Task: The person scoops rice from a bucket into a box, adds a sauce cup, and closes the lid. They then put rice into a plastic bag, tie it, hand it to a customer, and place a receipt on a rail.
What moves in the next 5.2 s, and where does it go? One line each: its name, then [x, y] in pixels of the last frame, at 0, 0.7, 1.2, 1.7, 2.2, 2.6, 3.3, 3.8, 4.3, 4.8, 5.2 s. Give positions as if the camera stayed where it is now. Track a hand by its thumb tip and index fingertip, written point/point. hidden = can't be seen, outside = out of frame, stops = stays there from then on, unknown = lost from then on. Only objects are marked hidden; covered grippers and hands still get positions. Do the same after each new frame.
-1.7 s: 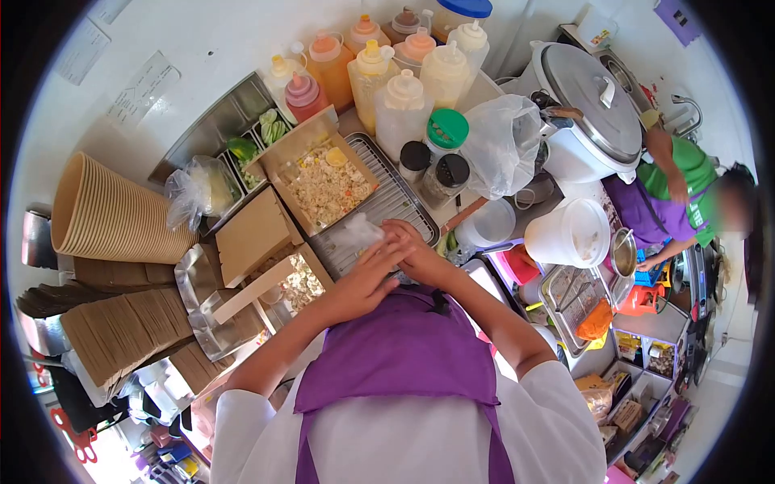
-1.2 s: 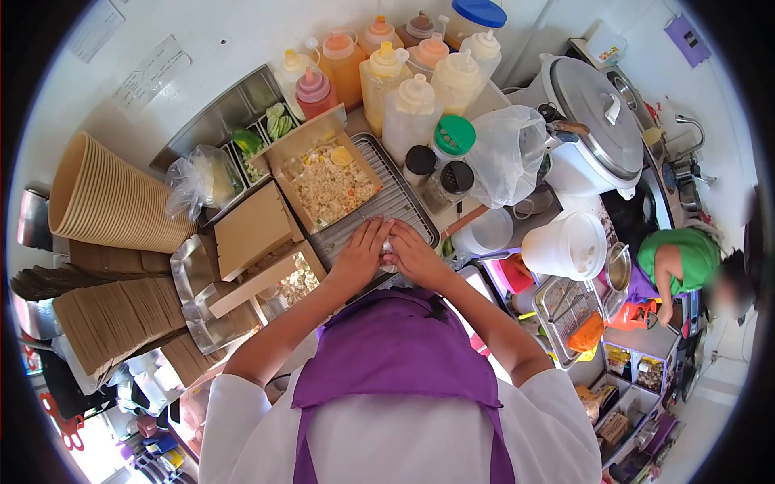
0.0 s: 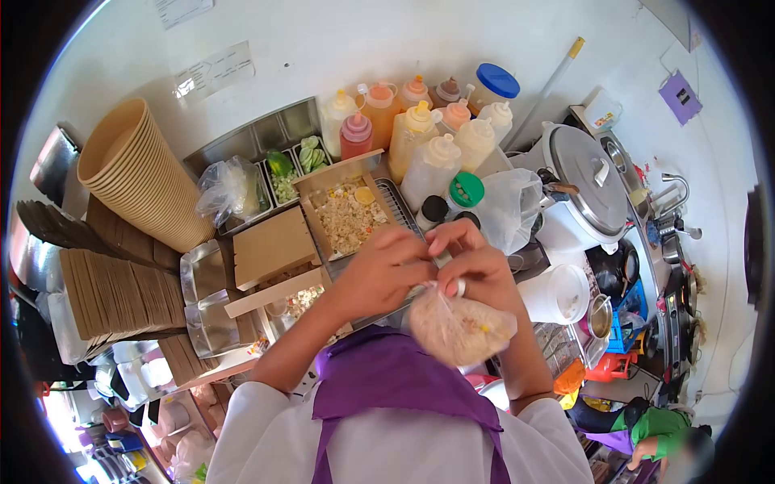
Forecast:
small plastic bag of fried rice: [460, 327] [420, 294] [413, 275] [412, 268] [413, 268] [410, 270] [414, 270] [414, 278] [415, 278] [419, 274] [417, 280]
left hand: [419, 278]/[427, 275] [416, 274]/[423, 263] [414, 275]/[408, 270] [416, 277]/[415, 270] [413, 272]/[406, 267] [410, 272]/[402, 266] [411, 274]/[405, 268] [413, 275]/[414, 267] [418, 274]/[414, 269] [418, 266]/[414, 264] [415, 262]/[414, 263]
right hand: [438, 296]/[435, 288] [427, 273]/[427, 266] [418, 272]/[421, 267] [420, 271]/[422, 264] [425, 276]/[428, 268] [418, 270]/[419, 268] [422, 280]/[426, 279] [422, 272]/[425, 270] [427, 273]/[429, 270] [419, 276]/[423, 273] [416, 277]/[420, 273]

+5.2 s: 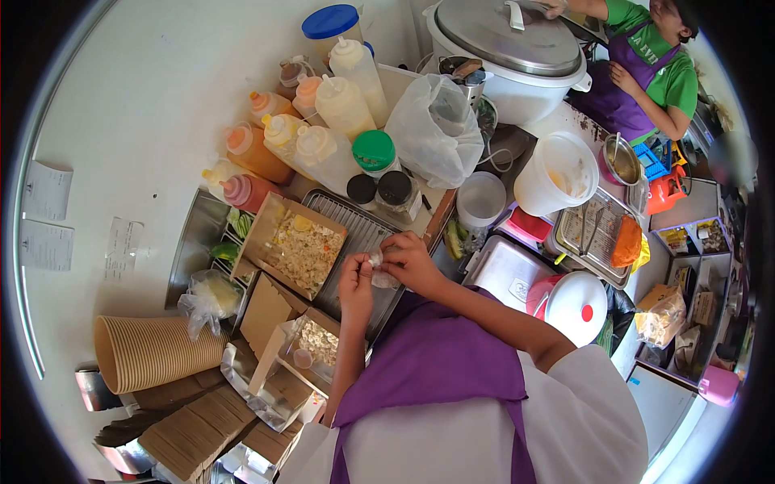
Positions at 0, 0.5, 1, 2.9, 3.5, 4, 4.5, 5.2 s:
small plastic bag of fried rice: [384, 273] [382, 271] [351, 289] hidden hidden hidden hidden hidden
open kraft box of rice with sauce cup: [311, 346] [311, 346] [311, 346] [311, 346] [317, 355] [337, 330] [366, 273] [369, 275]
kraft box of rice with lid down: [269, 311] [269, 311] [269, 311] [269, 311] [269, 311] [269, 311] [268, 320] [310, 347]
left hand: [368, 261]/[370, 260] [366, 263]/[371, 262] [374, 307]/[302, 291] outside outside [333, 375]/[312, 369] [287, 343]/[304, 332] [337, 370]/[351, 370]
right hand: [382, 270]/[383, 264] [381, 269]/[380, 263] [369, 264]/[360, 263] [326, 478]/[328, 476] [338, 355]/[351, 343] [366, 303]/[361, 292] [398, 255]/[401, 249] [391, 242]/[388, 243]

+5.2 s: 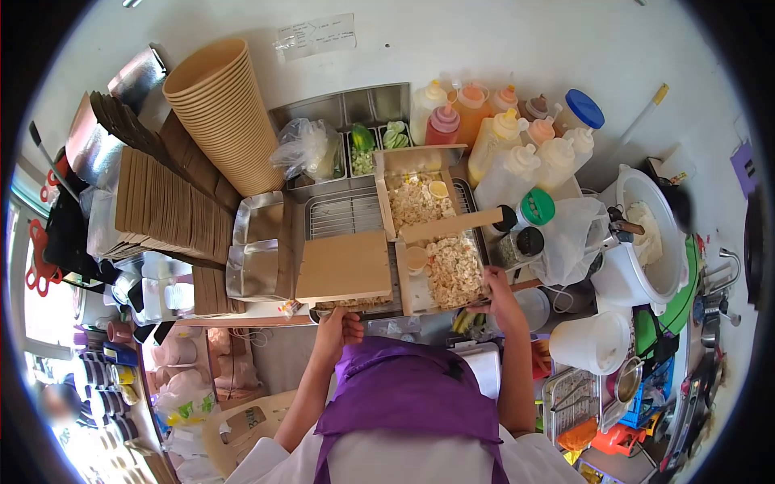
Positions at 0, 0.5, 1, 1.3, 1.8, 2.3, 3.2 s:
open kraft box of rice with sauce cup: [444, 272] [434, 268] [437, 269] [452, 267] [351, 230] [332, 216] [334, 218]
kraft box of rice with lid down: [344, 269] [342, 273] [343, 274] [342, 273] [353, 300] [351, 287] [351, 285]
left hand: [343, 307]/[354, 318] [338, 313]/[349, 324] [345, 304]/[361, 315] [347, 312]/[362, 319] [363, 322]/[379, 329] stops
right hand: [492, 270]/[481, 268] [469, 264]/[462, 267] [476, 268]/[470, 262] [498, 279]/[485, 272] [410, 228]/[398, 221] [361, 205]/[357, 207] [359, 211]/[366, 200]

